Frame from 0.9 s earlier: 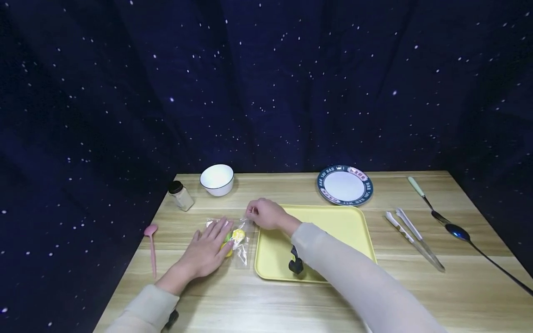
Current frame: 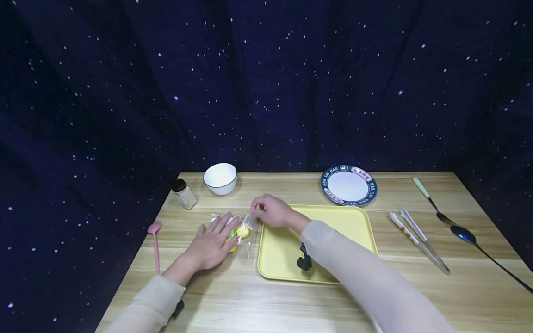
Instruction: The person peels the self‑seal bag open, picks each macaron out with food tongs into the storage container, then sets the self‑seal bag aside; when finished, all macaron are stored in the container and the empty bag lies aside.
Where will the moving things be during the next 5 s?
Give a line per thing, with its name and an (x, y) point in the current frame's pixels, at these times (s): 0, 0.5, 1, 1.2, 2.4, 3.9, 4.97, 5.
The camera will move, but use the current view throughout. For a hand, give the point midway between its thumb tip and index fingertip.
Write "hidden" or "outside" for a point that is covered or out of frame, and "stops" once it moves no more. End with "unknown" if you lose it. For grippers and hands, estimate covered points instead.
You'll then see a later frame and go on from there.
right hand: (248, 211) (243, 217) (240, 221) (242, 222) (240, 231) (252, 227) (245, 230) (245, 229)

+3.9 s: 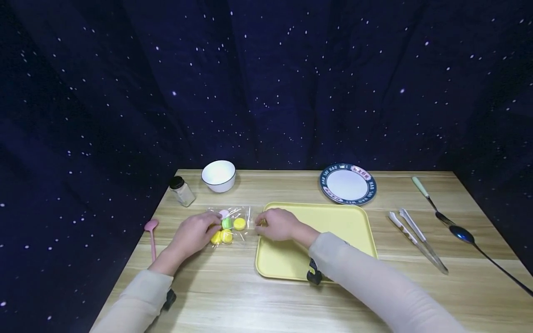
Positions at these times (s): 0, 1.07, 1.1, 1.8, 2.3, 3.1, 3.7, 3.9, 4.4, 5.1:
right hand: (250, 225) (243, 228) (243, 228) (245, 228) (244, 231) (243, 224) (240, 219) (240, 219) (248, 213) (239, 214)

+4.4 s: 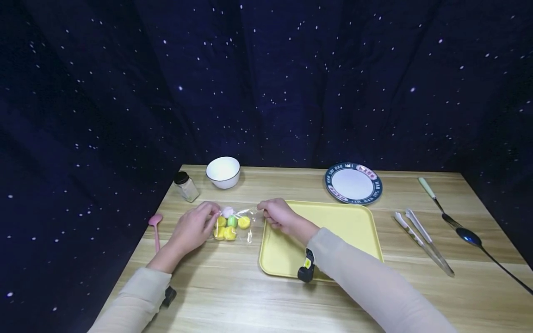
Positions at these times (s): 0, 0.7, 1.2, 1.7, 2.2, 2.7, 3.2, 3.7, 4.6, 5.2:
white-tipped food tongs: (425, 241) (425, 241) (425, 241) (425, 241) (425, 241) (425, 241) (425, 241) (425, 241) (423, 239) (421, 227)
right hand: (253, 211) (244, 211) (244, 208) (244, 209) (243, 209) (243, 209) (245, 208) (263, 200) (413, 238) (414, 227)

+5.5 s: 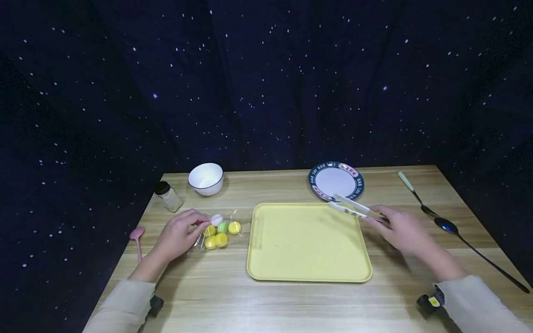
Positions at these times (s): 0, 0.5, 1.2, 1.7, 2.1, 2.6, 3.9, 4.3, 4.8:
white-tipped food tongs: (366, 214) (295, 223) (264, 224) (264, 222) (285, 216) (343, 215) (330, 205) (275, 218) (253, 220)
yellow macaron: (234, 228) (234, 228) (234, 228) (236, 226) (255, 218) (311, 214) (326, 216) stops
right hand: (358, 213) (289, 223) (259, 224) (259, 221) (280, 215) (336, 214) (323, 207) (270, 218) (249, 218)

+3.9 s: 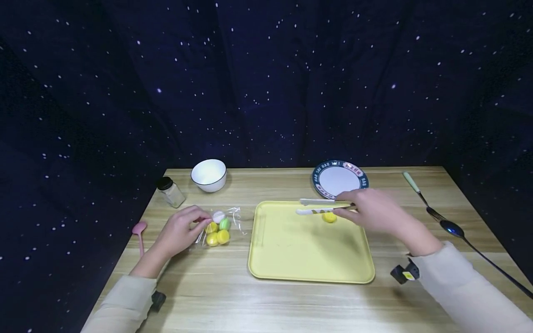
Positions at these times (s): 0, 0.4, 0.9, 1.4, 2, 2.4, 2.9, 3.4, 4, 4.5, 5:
white-tipped food tongs: (335, 205) (278, 217) (256, 218) (257, 219) (254, 218) (256, 220) (262, 217) (255, 219) (297, 213) (318, 217) (315, 223)
green macaron: (225, 224) (225, 224) (225, 224) (222, 226) (221, 224) (221, 226) (224, 225) (223, 225) (263, 219) (271, 232) (271, 232)
right hand: (327, 207) (272, 216) (252, 217) (254, 219) (251, 217) (255, 219) (257, 217) (252, 218) (292, 211) (311, 216) (308, 223)

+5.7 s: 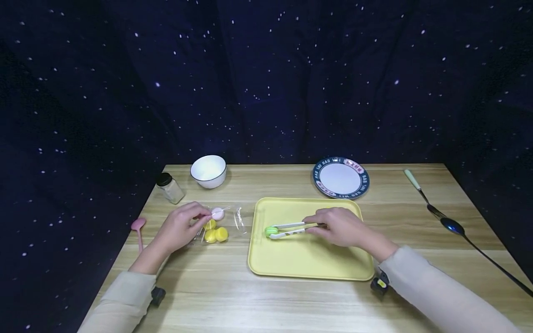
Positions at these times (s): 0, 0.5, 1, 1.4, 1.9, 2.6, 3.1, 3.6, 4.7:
white-tipped food tongs: (304, 227) (332, 217) (350, 208) (348, 211) (314, 213) (257, 221) (252, 224) (248, 225) (254, 223)
green macaron: (272, 231) (298, 218) (317, 205) (312, 212) stops
right hand: (300, 226) (326, 216) (343, 209) (342, 210) (309, 212) (253, 221) (248, 222) (244, 223) (252, 222)

